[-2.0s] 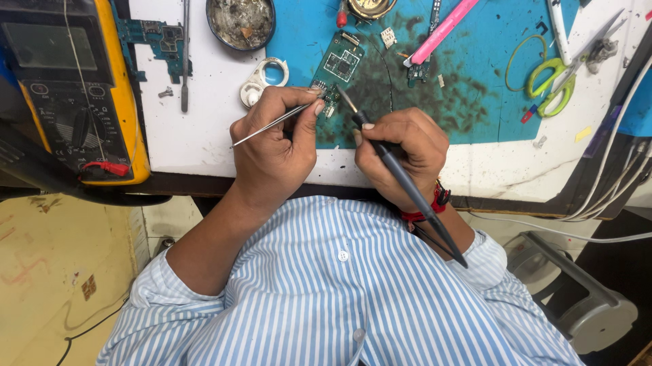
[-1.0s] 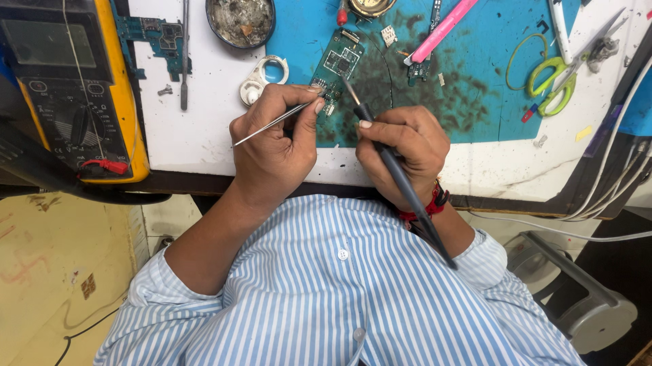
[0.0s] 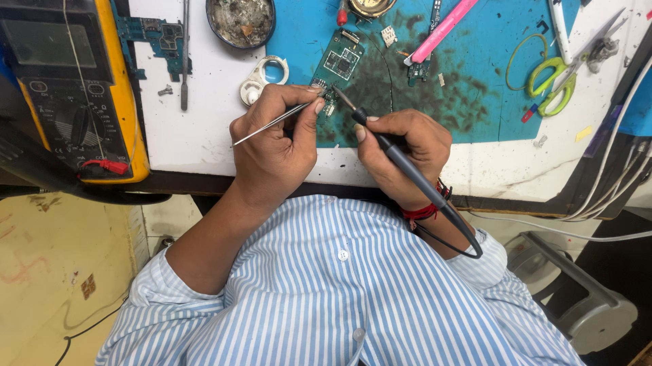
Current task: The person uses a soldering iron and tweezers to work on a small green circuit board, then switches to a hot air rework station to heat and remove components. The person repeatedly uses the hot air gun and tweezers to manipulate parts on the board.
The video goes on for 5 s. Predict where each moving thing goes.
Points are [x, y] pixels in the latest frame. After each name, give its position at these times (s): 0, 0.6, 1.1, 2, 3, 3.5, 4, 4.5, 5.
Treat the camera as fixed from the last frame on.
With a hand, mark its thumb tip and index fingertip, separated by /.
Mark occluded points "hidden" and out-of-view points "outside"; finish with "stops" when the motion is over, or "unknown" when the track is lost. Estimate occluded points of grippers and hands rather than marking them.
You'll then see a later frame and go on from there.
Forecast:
grey soldering iron: [401, 163] [403, 162] [409, 160] [410, 159] [421, 147] [422, 145] [423, 144] [422, 144] [429, 145]
right hand: [361, 129]/[373, 125] [363, 126]/[377, 122] [368, 125]/[380, 123] [368, 124]/[381, 120] [378, 113]/[385, 112] [380, 110]/[384, 111] [380, 110]/[384, 110] [378, 113]/[383, 111] [389, 109]/[395, 110]

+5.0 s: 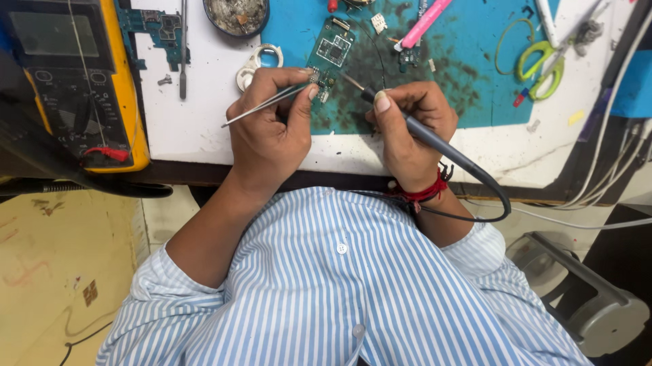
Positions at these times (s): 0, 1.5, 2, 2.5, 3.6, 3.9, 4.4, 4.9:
metal tweezers: [268, 103] [238, 213] [464, 153] hidden [244, 275] [474, 216] [477, 138] [409, 125]
black and yellow hot air gun: hidden [69, 107] [1, 145] outside [251, 198] [187, 289] [246, 201] [244, 57]
left hand: [313, 85]/[302, 79] [293, 201]/[287, 192] [141, 184]/[97, 173] [7, 191]/[33, 201] [232, 308]/[179, 204] outside/[108, 293] [294, 162]/[265, 163] outside/[271, 19]

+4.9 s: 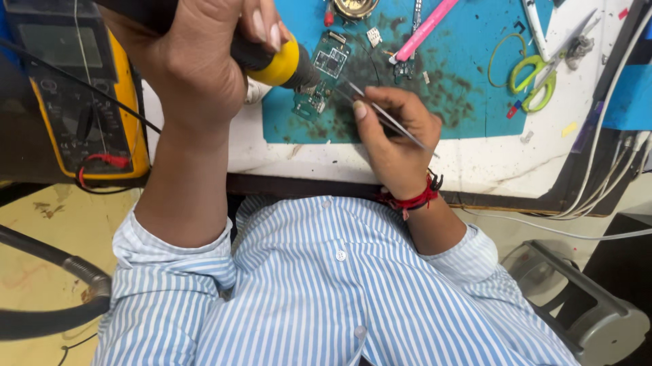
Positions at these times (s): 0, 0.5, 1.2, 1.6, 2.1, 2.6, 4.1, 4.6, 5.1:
black and yellow hot air gun: [234, 46] [219, 50] [224, 47] [226, 51] stops
left hand: outside/[259, 12] [187, 3]/[215, 2] [184, 20]/[223, 20] [152, 24]/[223, 27] [182, 23]/[224, 25] [185, 21]/[230, 25] [174, 22]/[230, 29] [189, 19]/[226, 26] [185, 23]/[226, 26]

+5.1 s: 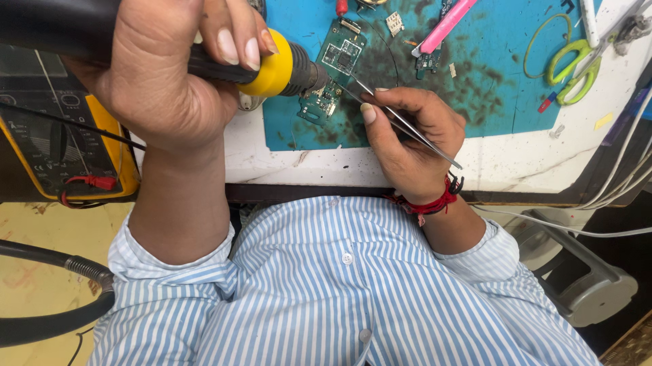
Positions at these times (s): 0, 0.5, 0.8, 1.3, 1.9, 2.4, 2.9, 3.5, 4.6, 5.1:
metal tweezers: [403, 123] [403, 123] [404, 123] [447, 110] [439, 121] [433, 119] [435, 118] [420, 128] [401, 125] [403, 125]
black and yellow hot air gun: [217, 57] [218, 58] [217, 58] [208, 54] [211, 57] [212, 58] [210, 59] [196, 53] [183, 54] [201, 59]
left hand: [155, 25]/[211, 23] [151, 26]/[209, 27] [163, 24]/[216, 27] [168, 13]/[210, 8] outside [156, 0]/outside [145, 3]/outside outside [88, 17]/[160, 11] [90, 47]/[195, 27]
right hand: [370, 108]/[383, 93] [371, 107]/[384, 93] [371, 108]/[384, 94] [420, 101]/[436, 81] [411, 104]/[420, 91] [406, 104]/[416, 91] [408, 103]/[417, 90] [391, 115]/[399, 103] [367, 116]/[376, 100] [368, 115]/[376, 99]

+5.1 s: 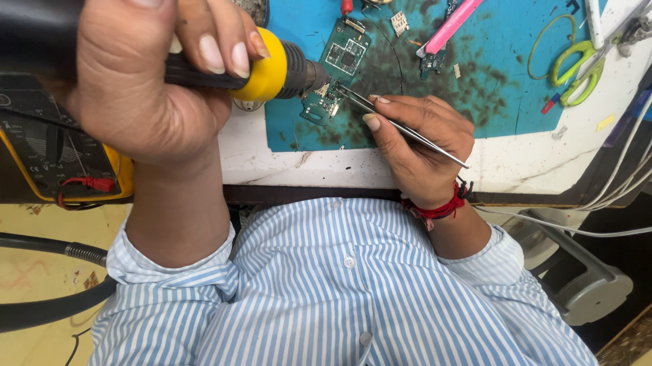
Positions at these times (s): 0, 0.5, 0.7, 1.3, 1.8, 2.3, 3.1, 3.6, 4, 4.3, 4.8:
metal tweezers: [404, 127] [411, 128] [428, 124] [412, 123] [407, 127] [409, 127] [453, 98] [453, 96] [441, 97] [447, 99] [445, 107]
black and yellow hot air gun: [199, 63] [171, 58] [143, 50] [145, 49] [153, 53] [155, 56] [112, 110] hidden hidden hidden hidden
left hand: [84, 51]/[193, 30] [65, 36]/[133, 27] [25, 37]/[100, 40] [11, 30]/[95, 42] [4, 28]/[99, 49] [15, 35]/[100, 44] outside/[56, 129] unknown
right hand: [369, 117]/[378, 101] [376, 118]/[387, 102] [402, 112]/[417, 97] [390, 114]/[404, 102] [383, 118]/[396, 108] [386, 116]/[397, 109] [443, 93]/[455, 81] [449, 90]/[456, 79] [439, 94]/[447, 79] [445, 93]/[453, 78] [431, 111]/[447, 87]

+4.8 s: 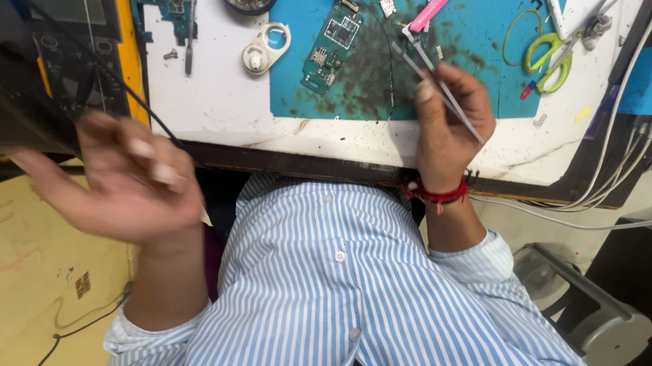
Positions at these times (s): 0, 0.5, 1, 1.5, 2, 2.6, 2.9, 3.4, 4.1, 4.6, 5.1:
metal tweezers: [440, 88] [428, 131] [423, 130] [384, 123] [383, 123] [381, 119] [384, 118] [381, 117] [383, 120] [406, 110] [398, 113]
left hand: [48, 162]/[107, 126] [337, 105]/[329, 93] [337, 107]/[329, 97] [326, 99]/[316, 79] [327, 101]/[315, 76] [331, 103]/[317, 78] [356, 130]/[322, 71] [347, 139]/[323, 70] [351, 136]/[328, 66] [343, 107]/[320, 67] [331, 102]/[314, 77]
right hand: [427, 91]/[442, 70] [415, 123]/[427, 112] [410, 122]/[421, 110] [372, 123]/[374, 107] [373, 127]/[372, 109] [368, 121]/[370, 107] [369, 120]/[369, 105] [368, 121]/[367, 106] [370, 124]/[369, 109] [393, 111]/[404, 90] [379, 109]/[390, 93]

